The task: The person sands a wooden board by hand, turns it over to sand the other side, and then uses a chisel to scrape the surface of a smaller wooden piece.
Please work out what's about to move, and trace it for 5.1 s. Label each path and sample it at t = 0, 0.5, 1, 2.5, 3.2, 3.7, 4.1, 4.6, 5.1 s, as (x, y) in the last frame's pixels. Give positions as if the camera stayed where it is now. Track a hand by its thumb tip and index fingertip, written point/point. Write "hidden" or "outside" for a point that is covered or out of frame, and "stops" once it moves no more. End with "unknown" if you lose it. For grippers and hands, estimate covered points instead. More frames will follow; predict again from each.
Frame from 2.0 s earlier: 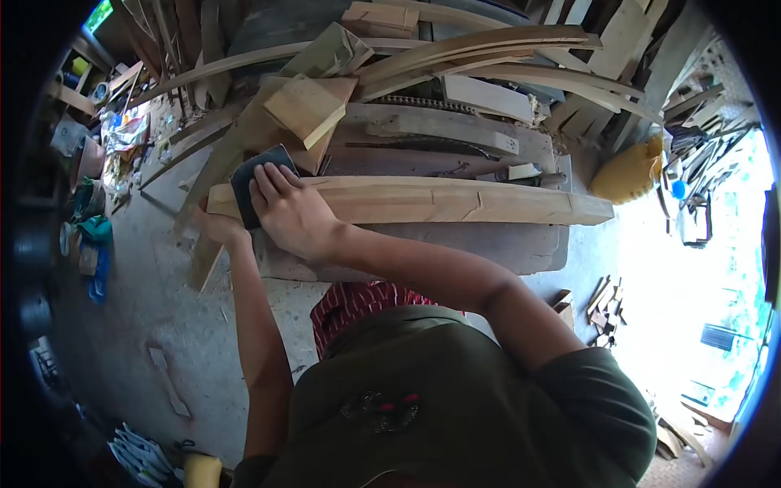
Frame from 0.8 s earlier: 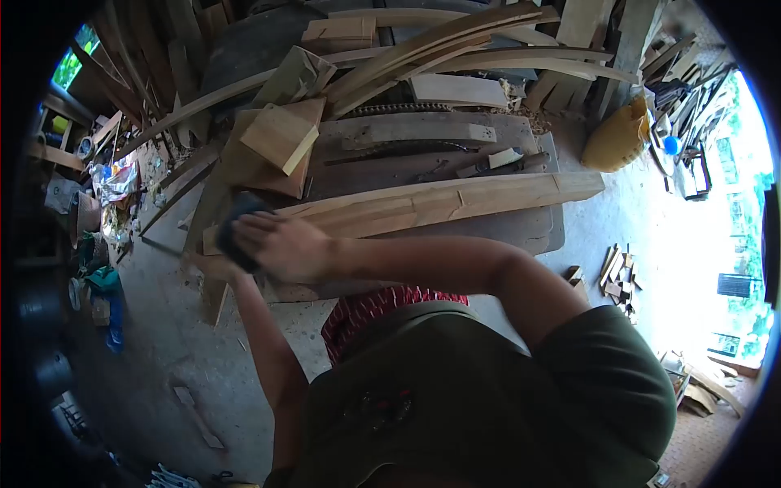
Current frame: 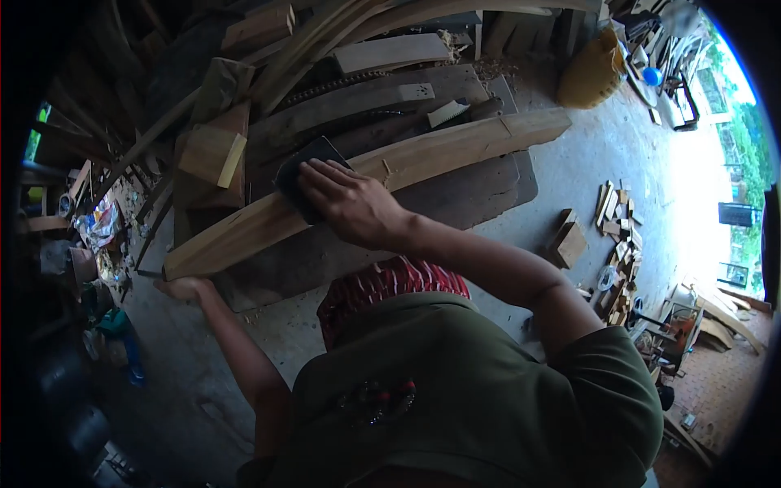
long wooden board: (366, 174) (371, 183) (349, 237) (378, 208) (416, 196) (435, 189) (440, 188) (433, 191) (390, 217)
dark sandpaper pad: (311, 177) (473, 134) (582, 149) (537, 141) (550, 122) (501, 137) (527, 142) (523, 180) (488, 172)
left hand: (156, 283)/(165, 255) (157, 293)/(164, 263) (177, 319)/(188, 284) (194, 287)/(190, 286) (310, 215)/(301, 197) (399, 191)/(391, 172) (399, 191)/(393, 171) (397, 192)/(392, 173) (371, 207)/(359, 186)
right hand: (342, 198)/(319, 171) (490, 162)/(480, 132) (569, 163)/(569, 137) (533, 164)/(531, 139) (536, 141)/(538, 117) (504, 157)/(503, 129) (529, 163)/(526, 137) (535, 197)/(530, 168) (506, 194)/(492, 170)

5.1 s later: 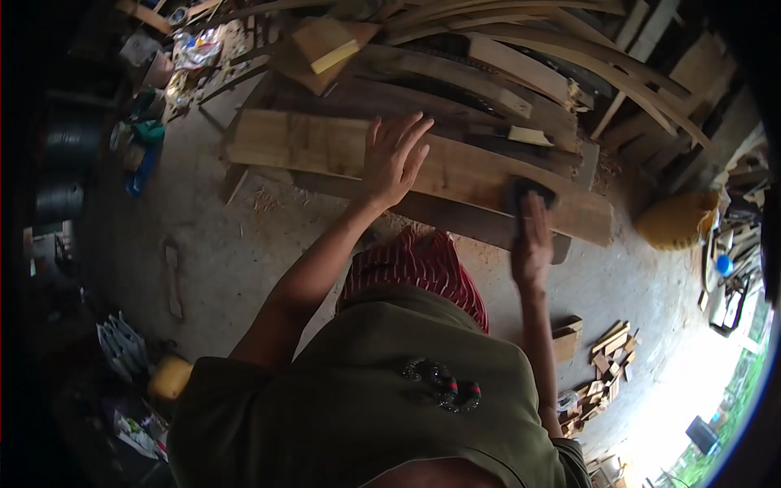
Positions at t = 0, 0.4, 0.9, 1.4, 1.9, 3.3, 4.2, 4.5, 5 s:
long wooden board: (425, 165) (400, 160) (398, 160) (378, 151) (362, 155) (324, 147) (351, 142) (361, 146) (373, 155)
dark sandpaper pad: (532, 199) (469, 171) (377, 138) (407, 133) (426, 195) (242, 146) (244, 111) (241, 144) (271, 137)
left hand: (416, 145)/(418, 123) (224, 147)/(216, 140) (229, 150)/(236, 146) (226, 152)/(233, 143) (227, 150)/(233, 141) (209, 151)/(245, 141) (223, 150)/(242, 138) (212, 161)/(243, 141) (224, 125)/(240, 132)
right hand: (535, 230)/(536, 198) (476, 196)/(474, 163) (394, 163)/(381, 134) (417, 162)/(406, 130) (441, 218)/(407, 196) (259, 167)/(238, 149) (250, 137)/(237, 118) (247, 160)/(233, 142) (275, 160)/(264, 136)

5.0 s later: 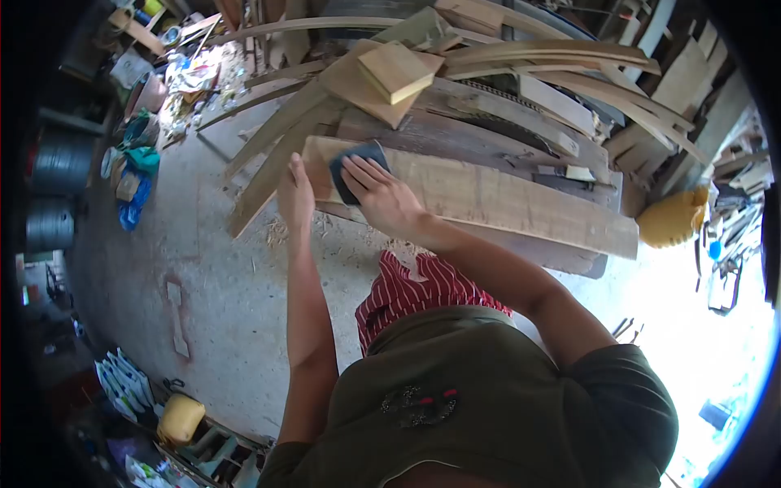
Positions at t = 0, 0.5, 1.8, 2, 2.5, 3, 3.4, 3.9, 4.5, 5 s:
long wooden board: (473, 195) (486, 199) (510, 203) (514, 202) (517, 207) (513, 203) (505, 207) (499, 205) (469, 199) (471, 194)
dark sandpaper pad: (359, 171) (418, 173) (519, 219) (493, 180) (511, 178) (528, 184) (563, 219) (493, 145) (466, 141) (466, 141)
flat metal chisel with dark handle: (574, 183) (574, 183) (574, 183) (574, 183) (574, 183) (574, 183) (574, 183) (574, 183) (573, 186) (605, 206)
left hand: (293, 153)/(300, 161) (321, 142)/(299, 149) (434, 163)/(429, 142) (474, 176)/(470, 157) (475, 176)/(472, 157) (475, 176)/(472, 159) (474, 175)/(471, 158) (476, 174)/(471, 158) (478, 176)/(468, 152) (458, 158)/(450, 138)
right hand: (364, 196)/(350, 169) (426, 199)/(414, 168) (521, 238)/(519, 208) (499, 209)/(502, 175) (524, 209)/(526, 177) (542, 215)/(546, 186) (579, 240)/(585, 213) (522, 175)/(517, 145) (601, 197)/(602, 184) (620, 228)/(617, 207)

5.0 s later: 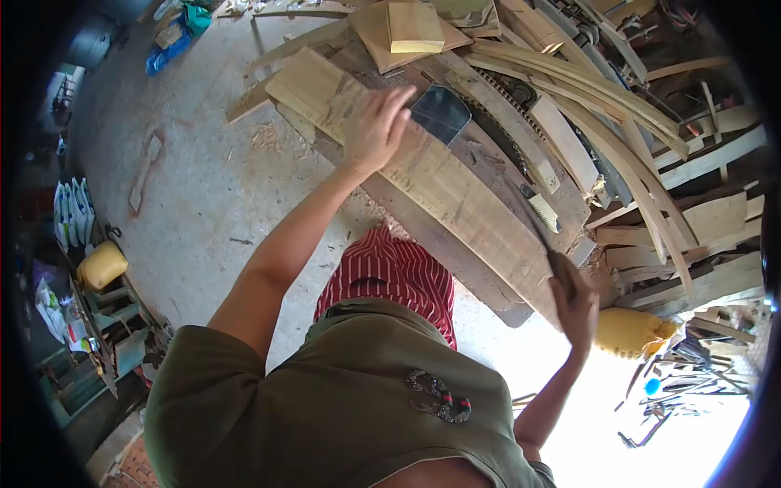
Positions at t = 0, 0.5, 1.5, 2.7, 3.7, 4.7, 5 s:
long wooden board: (433, 177) (426, 161) stops
flat metal chisel with dark handle: (549, 250) (469, 219) (412, 170) (341, 119) (335, 85) (313, 100) (315, 108)
left hand: (409, 113)/(411, 92) (494, 250)/(509, 227) (464, 188)/(450, 197) (363, 108)/(364, 119) (354, 63)/(354, 96) (330, 87)/(331, 103) (323, 90)/(330, 112)
right hand: (552, 279)/(561, 256) (495, 262)/(496, 240) (453, 221)/(450, 210) (359, 149)/(362, 139) (347, 110)/(358, 109) (320, 127)/(333, 120) (322, 133)/(332, 125)

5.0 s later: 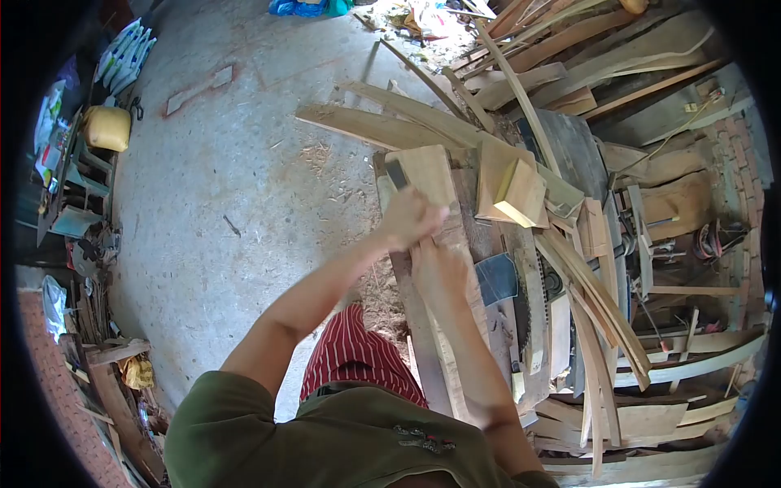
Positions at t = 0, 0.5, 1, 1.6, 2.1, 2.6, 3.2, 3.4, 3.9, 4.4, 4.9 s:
flat metal chisel with dark handle: (412, 210) (447, 249) (456, 245) (458, 201) (459, 199) (450, 194) (451, 208) (455, 215) (457, 196) (436, 228) (434, 256)
left hand: (445, 219)/(428, 230) (484, 262)/(457, 271) (489, 256)/(470, 263) (494, 210)/(471, 225) (493, 211)/(468, 224) (481, 197)/(461, 215) (481, 206)/(458, 224) (481, 225)/(459, 233) (481, 206)/(464, 216) (463, 236)/(445, 243) (467, 272)/(448, 277)
right hand: (415, 248)/(423, 245) (449, 289)/(452, 280) (455, 282)/(460, 280) (458, 242)/(463, 239) (458, 237)/(461, 233) (449, 230)/(454, 226) (450, 241)/(455, 234) (452, 253)/(458, 247) (452, 232)/(458, 229) (433, 267)/(438, 260) (434, 297)/(437, 285)

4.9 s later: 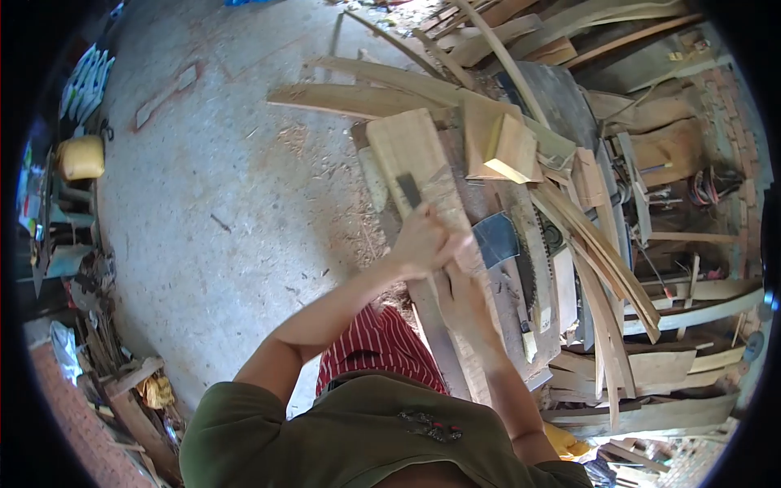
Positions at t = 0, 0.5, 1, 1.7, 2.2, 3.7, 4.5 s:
flat metal chisel with dark handle: (428, 226) (421, 217) (437, 246) (459, 291) (463, 324) (466, 257) (463, 231)
left hand: (465, 239)/(446, 245) (459, 223)/(433, 231) (479, 259)/(457, 265) (500, 313)/(477, 312) (502, 346)/(478, 340) (503, 272)/(476, 275) (499, 249)/(474, 259)
right hand: (434, 269)/(436, 255) (428, 254)/(433, 240) (446, 290)/(448, 280) (467, 333)/(466, 327) (471, 362)/(471, 358) (471, 298)/(474, 287) (464, 273)/(469, 264)

